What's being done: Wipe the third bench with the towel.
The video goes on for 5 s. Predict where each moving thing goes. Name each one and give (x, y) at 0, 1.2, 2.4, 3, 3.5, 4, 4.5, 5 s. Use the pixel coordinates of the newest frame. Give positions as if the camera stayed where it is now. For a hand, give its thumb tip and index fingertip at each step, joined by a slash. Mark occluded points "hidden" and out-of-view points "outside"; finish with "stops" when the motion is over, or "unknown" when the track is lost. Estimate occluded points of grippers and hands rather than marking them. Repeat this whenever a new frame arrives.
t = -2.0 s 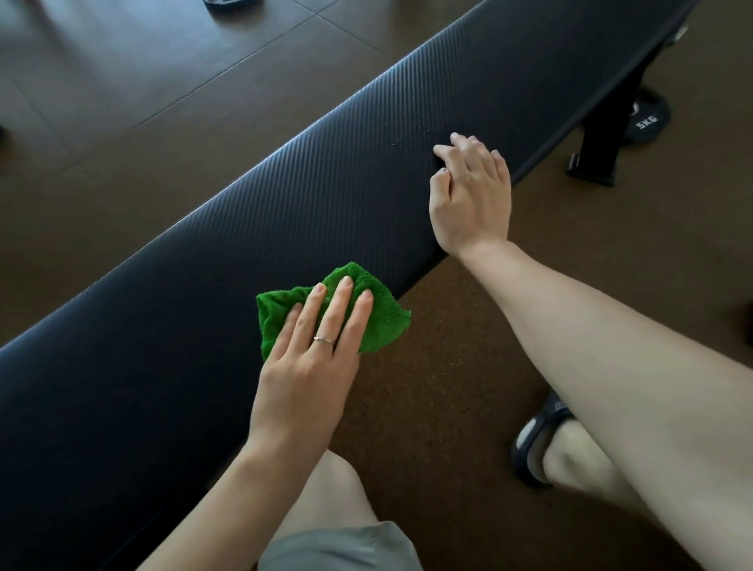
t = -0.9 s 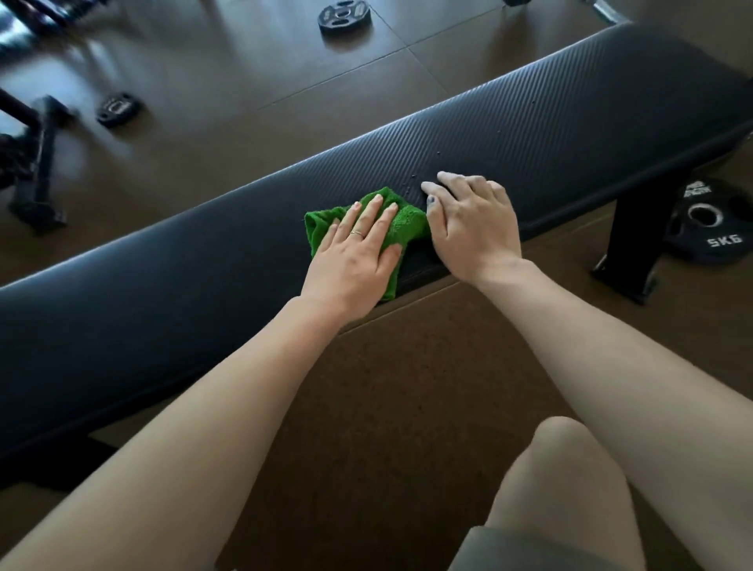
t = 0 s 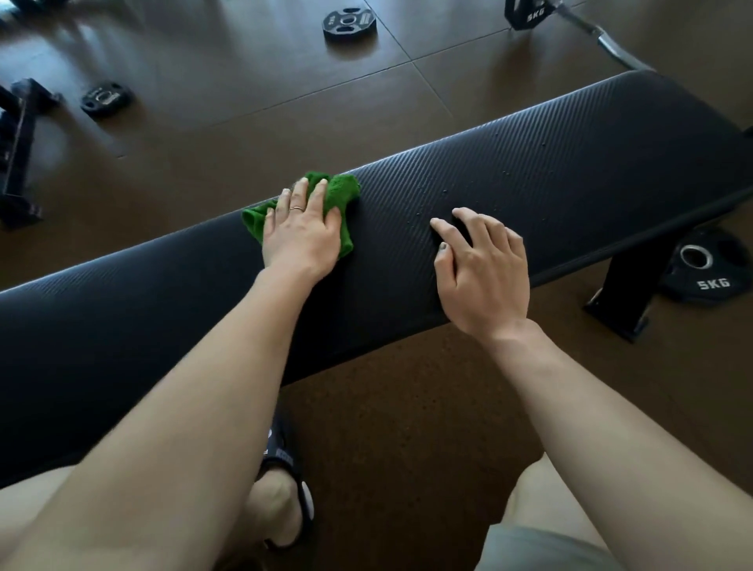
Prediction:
green towel: (306, 213) (306, 222) (330, 241) (392, 180) (448, 222) (476, 257) (474, 273) (474, 280)
left hand: (334, 207)/(319, 180) (331, 228)/(323, 196) (358, 241)/(351, 205) (419, 185)/(418, 153) (470, 238)/(481, 198) (498, 289)/(508, 239) (472, 316)/(501, 259) (460, 320)/(496, 268)
right hand: (447, 244)/(443, 220) (452, 246)/(450, 221) (451, 248)/(450, 221) (505, 218)/(508, 197) (539, 212)/(540, 191) (566, 212)/(561, 191) (578, 210)/(562, 186) (596, 209)/(568, 192)

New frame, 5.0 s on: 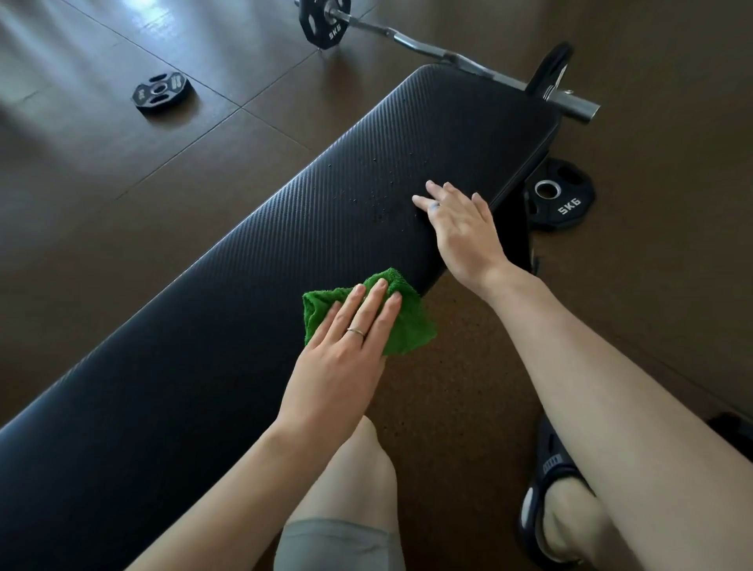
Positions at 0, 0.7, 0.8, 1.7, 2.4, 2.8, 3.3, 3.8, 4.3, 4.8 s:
green towel: (368, 314) (360, 200) (358, 243) (339, 150) (358, 135) (422, 143) (467, 159) (491, 144) (492, 140) (518, 125)
left hand: (374, 357)/(382, 296) (386, 205)/(370, 170) (390, 250)/(371, 208) (346, 138)/(327, 137) (377, 120)/(350, 111) (447, 140)/(431, 111) (496, 164)/(483, 131) (534, 160)/(511, 115) (393, 111)/(369, 126) (391, 118)/(370, 124)
right hand: (440, 205)/(413, 196) (453, 184)/(443, 162) (450, 187)/(441, 164) (419, 126)/(412, 142) (430, 96)/(416, 82) (487, 86)/(482, 71) (496, 82)/(483, 76) (547, 57)/(531, 52) (475, 139)/(489, 111) (513, 127)/(530, 108)

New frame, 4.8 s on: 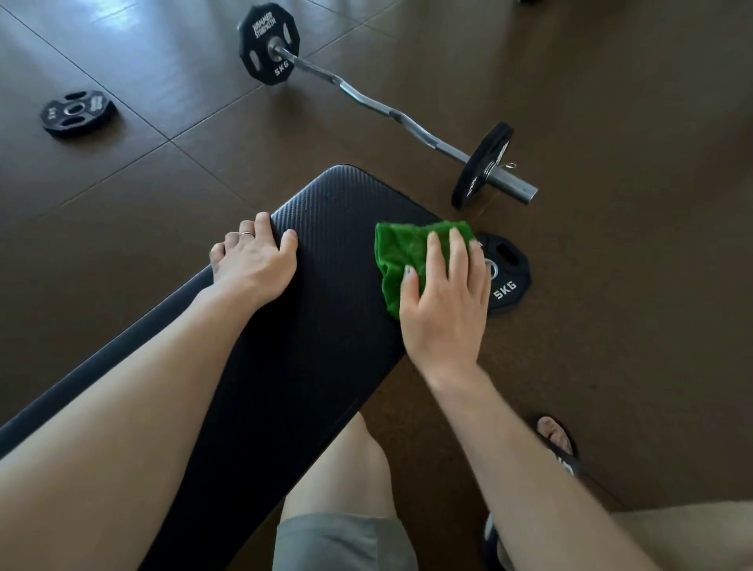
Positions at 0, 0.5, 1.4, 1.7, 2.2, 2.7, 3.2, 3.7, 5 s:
green towel: (424, 261) (435, 253) (358, 183) (335, 197) (269, 220) (351, 180) (264, 229) (185, 361) (374, 228)
left hand: (285, 229)/(268, 225) (284, 230)/(266, 225) (278, 226)/(262, 213) (239, 220)/(246, 224) (195, 248)/(200, 276) (193, 251)/(201, 277) (95, 233)/(157, 253) (116, 227)/(164, 239) (346, 175)/(357, 205)
right hand: (415, 269)/(440, 239) (437, 252)/(457, 224) (334, 188)/(357, 163) (313, 215)/(317, 179) (244, 228)/(260, 231) (347, 186)/(369, 162) (221, 251)/(243, 222) (183, 393)/(155, 369) (397, 210)/(386, 226)

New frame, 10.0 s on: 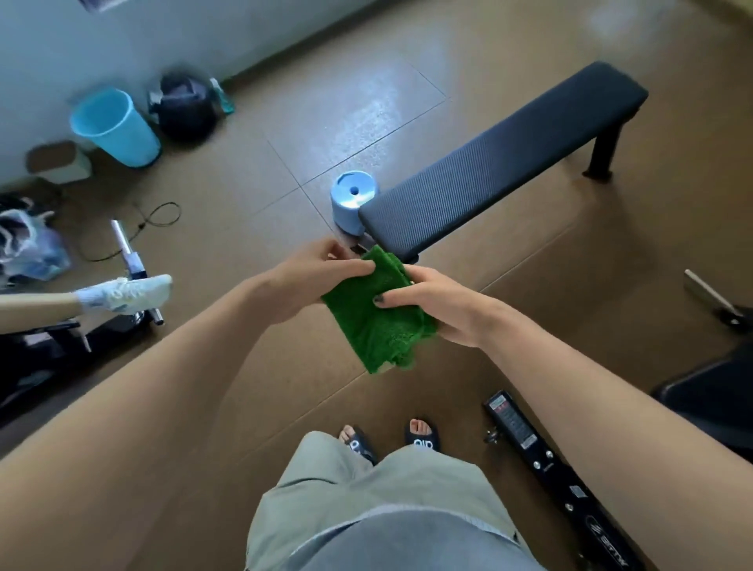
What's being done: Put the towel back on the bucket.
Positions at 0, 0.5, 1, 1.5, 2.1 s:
green towel: (379, 311) (289, 156) (308, 100) (321, 80) (344, 151)
left hand: (375, 266)/(358, 265) (272, 132)/(277, 116) (295, 75)/(302, 76) (309, 65)/(316, 62) (333, 146)/(341, 142)
right hand: (378, 304)/(369, 288) (291, 149)/(295, 153) (316, 106)/(327, 105) (328, 80)/(344, 92) (355, 155)/(361, 154)

